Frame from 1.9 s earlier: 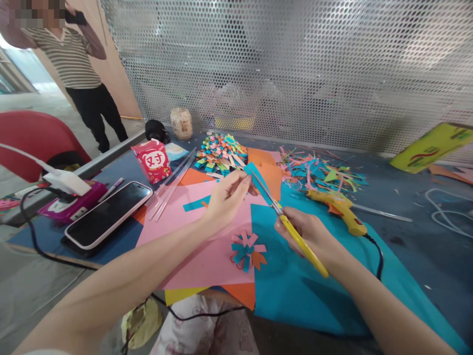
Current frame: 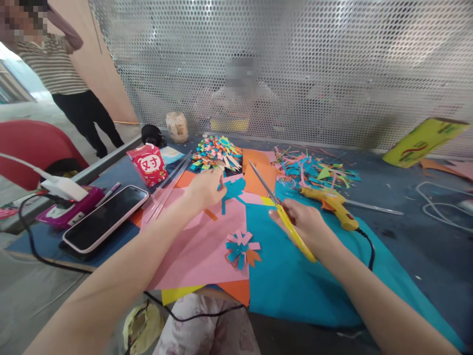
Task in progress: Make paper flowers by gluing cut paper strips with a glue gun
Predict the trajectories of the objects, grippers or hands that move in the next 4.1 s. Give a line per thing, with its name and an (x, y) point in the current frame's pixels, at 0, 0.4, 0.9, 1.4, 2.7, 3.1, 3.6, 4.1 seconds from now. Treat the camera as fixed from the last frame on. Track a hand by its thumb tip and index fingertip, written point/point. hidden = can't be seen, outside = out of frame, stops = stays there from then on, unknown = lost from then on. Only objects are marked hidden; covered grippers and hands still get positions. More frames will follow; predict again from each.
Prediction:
scissors with yellow and red handles: (282, 211) (279, 211) (278, 212) (276, 211) (278, 211) (276, 210) (272, 216) (272, 216)
left hand: (225, 190)/(224, 188) (235, 196)/(236, 188) (240, 196)/(234, 182) (238, 194)/(228, 180) (236, 169)/(228, 175) (232, 165)/(234, 164) (241, 177)/(249, 177) (243, 183)/(251, 184)
right hand: (263, 207)/(288, 219) (262, 209)/(285, 220) (262, 210)/(283, 221) (261, 211)/(282, 221) (263, 213)/(280, 220) (266, 215)/(278, 216) (262, 223)/(270, 214) (261, 222)/(274, 221)

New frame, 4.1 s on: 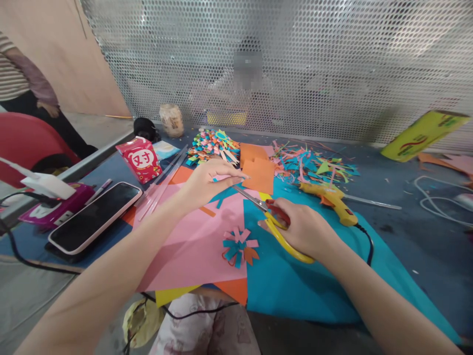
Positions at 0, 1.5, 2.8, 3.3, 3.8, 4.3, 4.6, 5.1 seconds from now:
scissors with yellow and red handles: (271, 213) (267, 213) (273, 202) (273, 205) stops
yellow glue gun: (332, 198) (332, 198) (332, 198) (332, 198) (329, 194) (346, 162) (305, 184) (303, 185)
narrow teal paper strip: (220, 203) (220, 203) hidden (228, 212) (229, 197) (227, 186) (231, 185) (237, 191)
left hand: (241, 179)/(249, 180) (271, 176)/(277, 178) (201, 221)/(205, 224) (216, 212)/(221, 217) (245, 195)/(243, 196) (235, 183)/(231, 186) (235, 186)/(231, 189) (235, 189)/(232, 191)
right hand: (260, 218)/(272, 217) (263, 220)/(276, 217) (276, 210)/(284, 202) (283, 196)/(284, 199) (315, 193)/(328, 202) (334, 173)/(345, 180) (289, 197)/(311, 193) (288, 196)/(308, 194)

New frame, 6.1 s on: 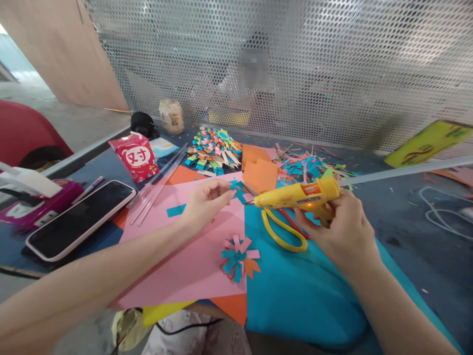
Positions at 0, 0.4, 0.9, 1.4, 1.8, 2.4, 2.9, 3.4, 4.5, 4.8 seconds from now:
yellow glue gun: (310, 195) (313, 194) (311, 194) (333, 181) (321, 195) (324, 203) stops
pink, teal and orange paper flower: (239, 258) (239, 258) (239, 258) (239, 258) (239, 258) (238, 258) (240, 252) (255, 215) (276, 221) (271, 219)
narrow teal paper strip: (240, 197) (241, 197) (241, 196) (239, 193) (235, 202) (227, 197) (229, 194) (227, 193) (246, 211) (245, 211)
left hand: (239, 192)/(233, 194) (240, 193)/(232, 196) (241, 194)/(234, 196) (243, 196)/(235, 194) (240, 205)/(236, 206) (231, 193)/(225, 197) (232, 193)/(226, 195) (228, 191)/(224, 193) (246, 218)/(238, 220) (248, 221)/(241, 221)
right hand: (295, 210)/(316, 206) (298, 207)/(323, 205) (298, 208)/(317, 207) (320, 191)/(332, 193) (319, 199)/(331, 198) (242, 298)/(241, 254) (250, 262)/(239, 251) (259, 227)/(259, 221) (270, 233)/(281, 198) (266, 229)/(275, 199)

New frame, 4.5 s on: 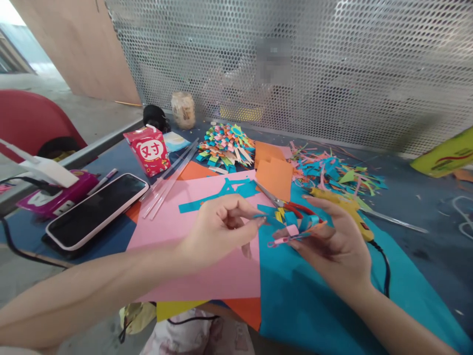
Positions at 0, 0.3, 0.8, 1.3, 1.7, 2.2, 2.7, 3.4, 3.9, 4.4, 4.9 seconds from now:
pink, teal and orange paper flower: (297, 226) (292, 224) (291, 224) (291, 251) (291, 281) (292, 280) (310, 243) (298, 230) (296, 228) (290, 224) (292, 249)
narrow teal paper strip: (266, 213) (265, 213) (266, 215) (260, 247) (255, 277) (251, 275) (258, 251) (266, 223) (270, 225) (267, 218) (264, 246)
left hand: (265, 221)/(257, 223) (268, 224)/(259, 224) (267, 225)/(263, 221) (261, 217)/(264, 212) (287, 273)/(279, 235) (281, 276)/(276, 235) (265, 216)/(260, 208) (266, 215)/(262, 232) (279, 235)/(272, 231) (279, 239)/(275, 229) (278, 261)/(291, 232)
right hand: (289, 238)/(303, 201) (285, 234)/(298, 202) (288, 233)/(294, 221) unknown

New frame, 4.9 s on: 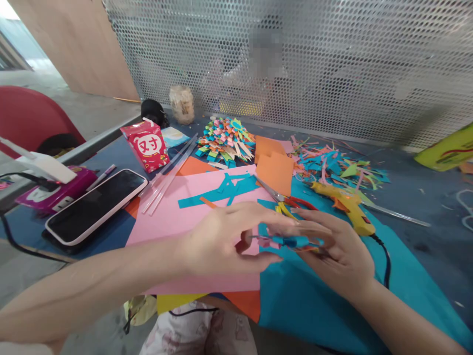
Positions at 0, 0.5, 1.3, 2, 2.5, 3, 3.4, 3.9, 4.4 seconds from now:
pink, teal and orange paper flower: (292, 243) (292, 236) (292, 223) (289, 220) (296, 265) (299, 279) (297, 276) (282, 258) (305, 245)
narrow teal paper strip: (264, 240) (256, 238) (269, 224) (267, 223) (261, 246) hidden hidden hidden hidden
left hand: (278, 254)/(291, 225) (266, 241)/(283, 222) (276, 239)/(279, 204) (275, 233)/(281, 200) (275, 293)/(303, 216) (263, 293)/(318, 267) (275, 285)/(299, 284) (272, 266)/(328, 296) unknown
right hand: (291, 240)/(296, 211) (289, 238)/(293, 210) (285, 230)/(294, 203) (283, 231)/(290, 202) (308, 265)/(293, 258) unknown

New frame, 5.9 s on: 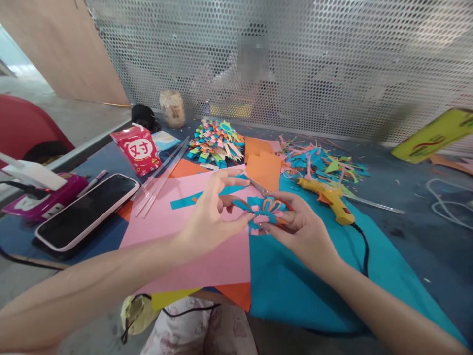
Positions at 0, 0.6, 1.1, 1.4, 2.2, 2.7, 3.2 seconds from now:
pink, teal and orange paper flower: (265, 213) (269, 205) (248, 235) (248, 235) (248, 235) (248, 235) hidden
narrow teal paper strip: (242, 204) (252, 194) (228, 229) hidden hidden hidden hidden
left hand: (255, 214)/(246, 180) (243, 200)/(232, 180) (242, 203)/(237, 183) (249, 214)/(259, 195) (238, 229)/(251, 250) (256, 235)/(265, 241) (264, 238)/(269, 232)
right hand: (258, 223)/(266, 197) (267, 213)/(277, 191) (269, 231)/(256, 207) (266, 240)/(250, 215) (292, 267)/(269, 219) (284, 241)/(274, 213) (265, 235)/(266, 215)

